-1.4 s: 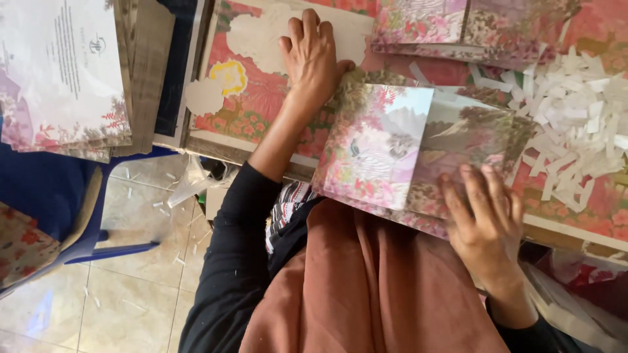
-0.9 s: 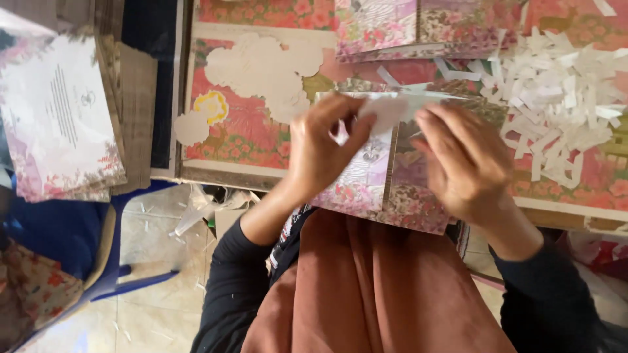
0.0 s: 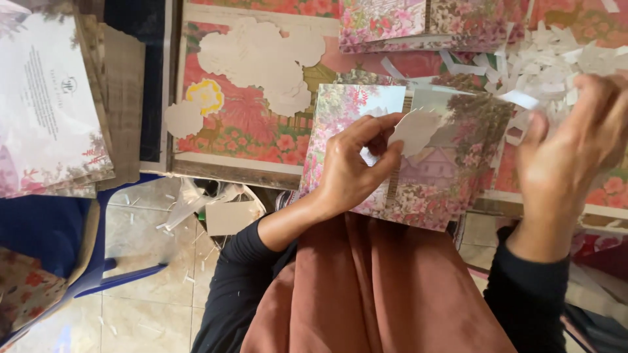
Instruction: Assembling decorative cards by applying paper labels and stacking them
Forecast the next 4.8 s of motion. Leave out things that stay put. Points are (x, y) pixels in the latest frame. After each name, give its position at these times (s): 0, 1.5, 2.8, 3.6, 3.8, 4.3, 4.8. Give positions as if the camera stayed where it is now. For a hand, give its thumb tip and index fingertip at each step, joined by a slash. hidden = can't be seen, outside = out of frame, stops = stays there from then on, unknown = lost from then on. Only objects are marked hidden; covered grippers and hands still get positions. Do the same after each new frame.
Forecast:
floral gatefold card: (402, 157) (396, 152) (390, 151) hidden hidden hidden hidden
floral gatefold card: (426, 20) hidden (418, 12) (399, 155) stops
gold-bordered paper label: (416, 131) (397, 153) (386, 151) hidden hidden hidden hidden
gold-bordered paper label: hidden hidden hidden (333, 57) (428, 142) (454, 167) (450, 166)
left hand: (397, 143)/(403, 117) (391, 170)/(375, 150) (307, 54)/(282, 23) (338, 88)/(328, 56) (417, 160)/(411, 152) (438, 182)/(446, 165) (444, 184)/(456, 163)
right hand: (534, 114)/(565, 94) (411, 141)/(416, 131) (452, 60)/outside (438, 191)/(454, 161) (443, 150)/(459, 128) (472, 156)/(478, 137) (472, 153)/(466, 147)

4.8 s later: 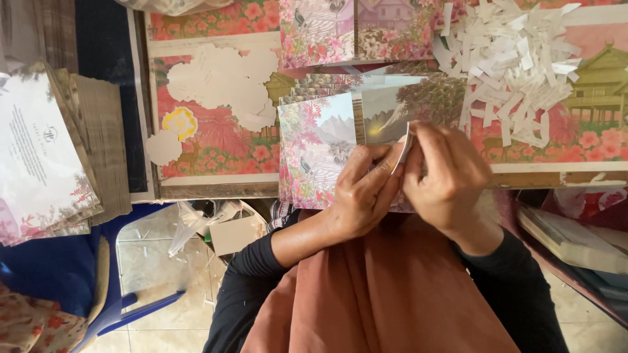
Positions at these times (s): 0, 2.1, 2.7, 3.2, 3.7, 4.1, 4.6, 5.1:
floral gatefold card: (355, 29) hidden (366, 121) (369, 127) stops
gold-bordered paper label: (402, 149) (362, 144) hidden hidden hidden hidden hidden hidden
gold-bordered paper label: hidden hidden hidden (248, 40) (335, 106) (370, 122) (383, 115) (376, 127)
left hand: (399, 167)/(404, 145) (360, 162)/(356, 136) (267, 94)/(274, 64) (237, 43)/(237, 43) (321, 112)/(319, 99) (371, 144)/(373, 121) (371, 134)/(369, 111) (355, 132)/(347, 135)

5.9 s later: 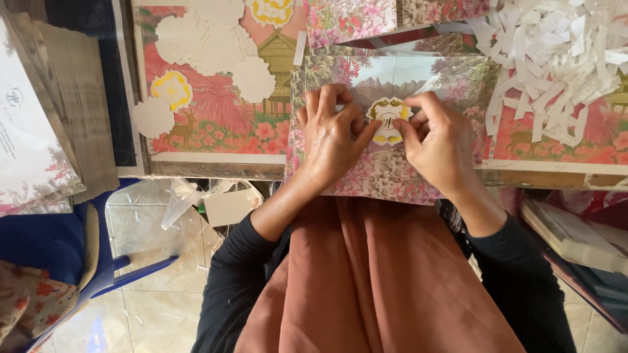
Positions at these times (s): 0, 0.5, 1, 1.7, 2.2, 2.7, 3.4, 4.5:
floral gatefold card: (398, 15) outside (388, 89) (389, 126) (387, 133) stops
gold-bordered paper label: outside outside outside outside outside outside (302, 7) (428, 136)
gold-bordered paper label: (271, 10) (271, 10) (271, 10) (271, 10) (271, 10) (217, 12) (205, 20) (205, 20)
left hand: (377, 124)/(353, 134) (378, 125)/(362, 102) (311, 92)/(313, 92) outside outside outside (279, 27)/(276, 26) (416, 148)/(423, 140)
right hand: (396, 120)/(406, 106) (430, 29)/outside (493, 152)/(485, 151) (410, 177)/(421, 158) (443, 151)/(457, 125) (450, 140)/(461, 116) (449, 148)/(459, 132) (463, 115)/(460, 107)

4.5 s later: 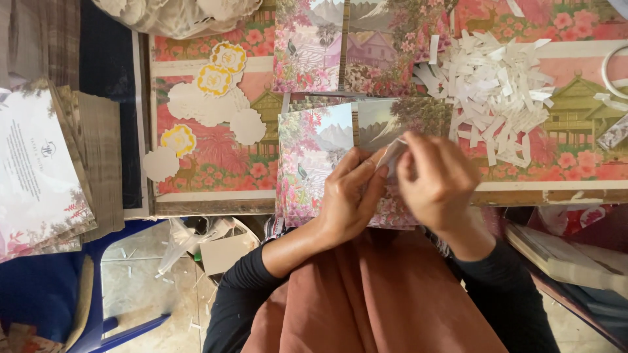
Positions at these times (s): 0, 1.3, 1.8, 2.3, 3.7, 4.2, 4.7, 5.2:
floral gatefold card: (343, 44) (343, 44) (343, 44) (360, 52) (368, 153) stops
gold-bordered paper label: (391, 157) (358, 157) (356, 157) (357, 158) hidden hidden hidden hidden
gold-bordered paper label: (215, 80) (215, 80) (215, 80) (215, 80) (355, 172) (373, 158) (371, 153) (376, 146)
left hand: (382, 167)/(388, 160) (344, 157)/(332, 168) (347, 161)/(332, 161) (351, 166)/(334, 160) (344, 184)/(344, 188) (371, 170)/(368, 173) (366, 166)/(361, 174) (359, 163)/(356, 151)
right hand: (419, 141)/(415, 135) (368, 154)/(370, 139) (397, 94)/(413, 100) (453, 49)/(459, 50) (414, 179)/(426, 156) (380, 151)/(382, 144) (448, 118)/(457, 108) (385, 154)/(391, 148)

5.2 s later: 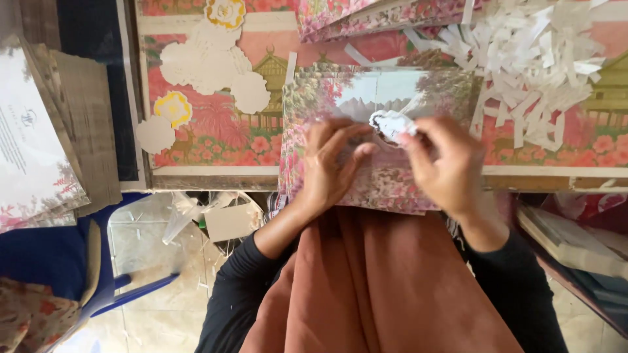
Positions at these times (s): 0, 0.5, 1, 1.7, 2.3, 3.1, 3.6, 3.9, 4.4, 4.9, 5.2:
floral gatefold card: (378, 12) (378, 12) (378, 12) outside outside (382, 152) stops
gold-bordered paper label: (392, 127) (369, 136) (364, 140) (375, 137) (374, 143) hidden hidden hidden hidden hidden hidden
gold-bordered paper label: (225, 12) (225, 12) (225, 12) (225, 12) outside (389, 143) (407, 151) (411, 158) (397, 161) (411, 175) (407, 158)
left hand: (371, 145)/(368, 131) (352, 134)/(348, 139) (355, 136)/(343, 145) (365, 148)/(365, 116) outside (385, 151)/(386, 143) (403, 165)/(403, 158) (407, 173)/(403, 175) (402, 167)/(398, 171) (401, 173)/(399, 175) (398, 163)/(393, 155)
right hand: (401, 136)/(408, 128) (385, 137)/(394, 123) (378, 138)/(390, 128) (397, 56)/outside outside (407, 137)/(416, 117) (431, 138)/(427, 132) (418, 136)/(420, 134) (408, 139)/(412, 137) (544, 101)/(541, 104) (401, 171)/(432, 149)

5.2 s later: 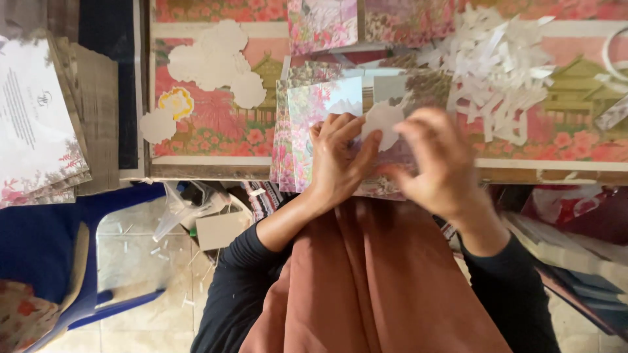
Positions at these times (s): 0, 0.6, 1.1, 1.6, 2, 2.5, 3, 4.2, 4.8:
floral gatefold card: (368, 132) (360, 125) (361, 130) (366, 131) (366, 131) (354, 136) hidden hidden hidden
floral gatefold card: (360, 22) (360, 22) (360, 22) (360, 22) (360, 11) (348, 44) (362, 122) (356, 121) (356, 121)
gold-bordered paper label: (383, 125) (360, 125) (360, 132) (365, 137) (364, 134) (356, 128) hidden hidden hidden
gold-bordered paper label: hidden hidden hidden hidden hidden hidden (248, 86) (378, 114) (385, 116)
left hand: (377, 136)/(374, 132) (346, 131)/(338, 138) (353, 138)/(336, 148) (354, 142)/(343, 133) (354, 137)/(346, 125) (297, 122)/(306, 108) (251, 94)/(240, 87) (375, 135)/(382, 106) (376, 127)/(372, 125)
right hand: (381, 147)/(406, 124) (378, 133)/(382, 112) (373, 138)/(374, 119) (369, 140)/(371, 121) (397, 59)/outside (426, 89)/(423, 83) (382, 179)/(392, 154) (390, 101)/(390, 89) (404, 94)/(407, 92)

